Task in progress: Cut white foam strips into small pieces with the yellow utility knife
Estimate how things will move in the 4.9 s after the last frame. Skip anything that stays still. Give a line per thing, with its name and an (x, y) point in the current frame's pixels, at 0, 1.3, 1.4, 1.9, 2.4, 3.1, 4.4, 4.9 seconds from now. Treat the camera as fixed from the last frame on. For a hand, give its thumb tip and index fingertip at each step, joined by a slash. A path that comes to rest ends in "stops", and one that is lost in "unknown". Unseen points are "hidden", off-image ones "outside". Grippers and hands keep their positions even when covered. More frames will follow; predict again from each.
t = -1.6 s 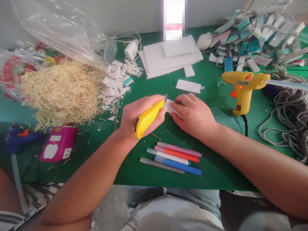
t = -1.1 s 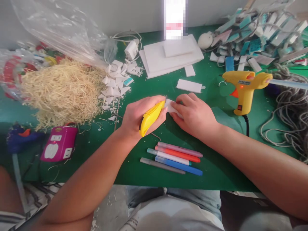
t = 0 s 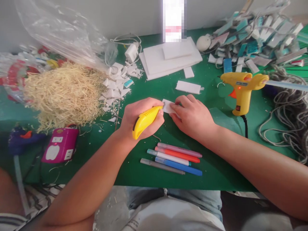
yellow utility knife: (147, 121) (137, 100) (137, 100) (137, 100) (129, 100) (152, 116) (142, 127) (155, 117)
left hand: (160, 110)/(164, 109) (155, 94)/(151, 87) (154, 95)/(151, 86) (158, 96)/(151, 87) (144, 90)/(144, 84) (162, 109)/(165, 100) (158, 114)/(166, 109) (165, 110)/(169, 104)
right hand: (172, 112)/(171, 110) (176, 109)/(167, 91) (175, 109)/(167, 91) (173, 112)/(164, 91) (175, 110)/(169, 91) (176, 112)/(170, 92) (173, 111)/(171, 109) (173, 111)/(171, 109)

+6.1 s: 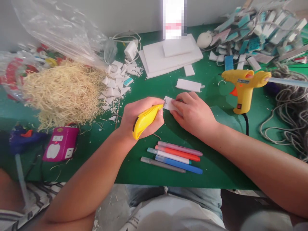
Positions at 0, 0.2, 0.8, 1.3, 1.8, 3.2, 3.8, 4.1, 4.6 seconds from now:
yellow utility knife: (147, 119) (150, 120) (151, 116) (151, 116) (149, 114) (137, 110) (147, 114) (150, 114) (154, 117)
left hand: (159, 109)/(165, 106) (160, 110)/(166, 106) (160, 108)/(165, 102) (162, 108)/(168, 102) (159, 105)/(163, 99) (154, 97)/(154, 93) (159, 105)/(163, 98) (161, 106)/(164, 98) (163, 108)/(167, 102)
right hand: (173, 109)/(171, 107) (174, 109)/(171, 108) (178, 111)/(172, 106) (180, 110)/(173, 107) (179, 109)/(170, 103) (173, 111)/(170, 106) stops

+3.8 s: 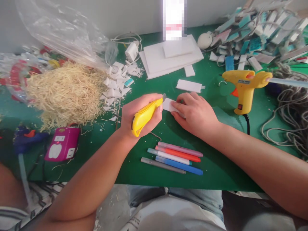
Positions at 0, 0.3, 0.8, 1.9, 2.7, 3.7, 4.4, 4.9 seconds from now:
yellow utility knife: (147, 115) (150, 115) (154, 117) (156, 124) (154, 128) (152, 117) (150, 118) (139, 113)
left hand: (160, 105)/(163, 99) (162, 107)/(164, 99) (163, 109)/(167, 103) (163, 114)/(167, 113) (161, 117)/(170, 113) (164, 108)/(165, 101) (162, 108)/(165, 102) (153, 102)/(157, 97)
right hand: (173, 110)/(171, 108) (173, 110)/(172, 107) (174, 110)/(171, 107) (171, 109)/(169, 108) (171, 109)/(170, 110) (172, 111)/(170, 108) (172, 111)/(170, 108) (175, 103)/(173, 99)

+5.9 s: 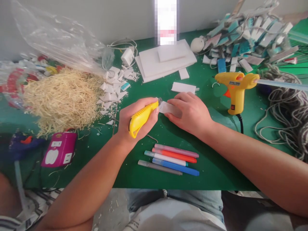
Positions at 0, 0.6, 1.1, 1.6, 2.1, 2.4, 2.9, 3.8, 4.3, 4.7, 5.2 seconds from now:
yellow utility knife: (143, 117) (149, 122) (149, 129) (142, 127) (143, 130) (143, 129) (142, 123) (142, 121) (145, 123) (144, 128) (140, 126)
left hand: (156, 108)/(158, 102) (160, 112)/(163, 106) (157, 117)/(162, 115) (154, 115)/(159, 113) (154, 117)/(160, 115) (154, 117)/(159, 116) (155, 112)/(159, 109) (155, 110)/(159, 106) (156, 112)/(161, 109) (156, 116)/(162, 113) (155, 113)/(158, 111)
right hand: (167, 112)/(166, 103) (167, 113)/(167, 110) stops

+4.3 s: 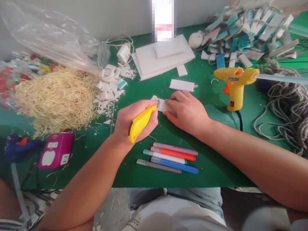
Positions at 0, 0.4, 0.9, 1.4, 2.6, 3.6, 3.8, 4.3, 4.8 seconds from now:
yellow utility knife: (142, 121) (142, 126) (138, 125) (143, 129) (135, 129) (137, 119) (141, 118) (146, 118) (150, 118)
left hand: (154, 110)/(159, 107) (154, 114)/(160, 111) (152, 111)/(156, 109) (154, 115)/(160, 113) (149, 112)/(155, 108) (151, 108)/(153, 99) (153, 109)/(156, 100) (158, 111)/(159, 102) (160, 110)/(162, 102)
right hand: (165, 111)/(165, 107) (165, 110)/(165, 109) (165, 111)/(165, 109) (165, 111)/(165, 108) (169, 108)/(165, 91) (168, 109)/(163, 94) (168, 109)/(164, 94) (169, 108)/(167, 106) (169, 109)/(167, 107)

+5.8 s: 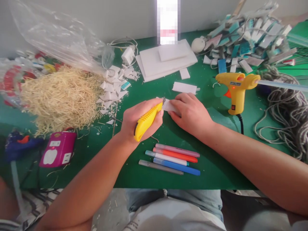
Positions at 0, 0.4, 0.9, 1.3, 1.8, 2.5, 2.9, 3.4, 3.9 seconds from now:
right hand: (171, 110)/(169, 107) (171, 111)/(166, 98) (171, 110)/(166, 100) (170, 110)/(166, 104) (170, 110)/(168, 110) stops

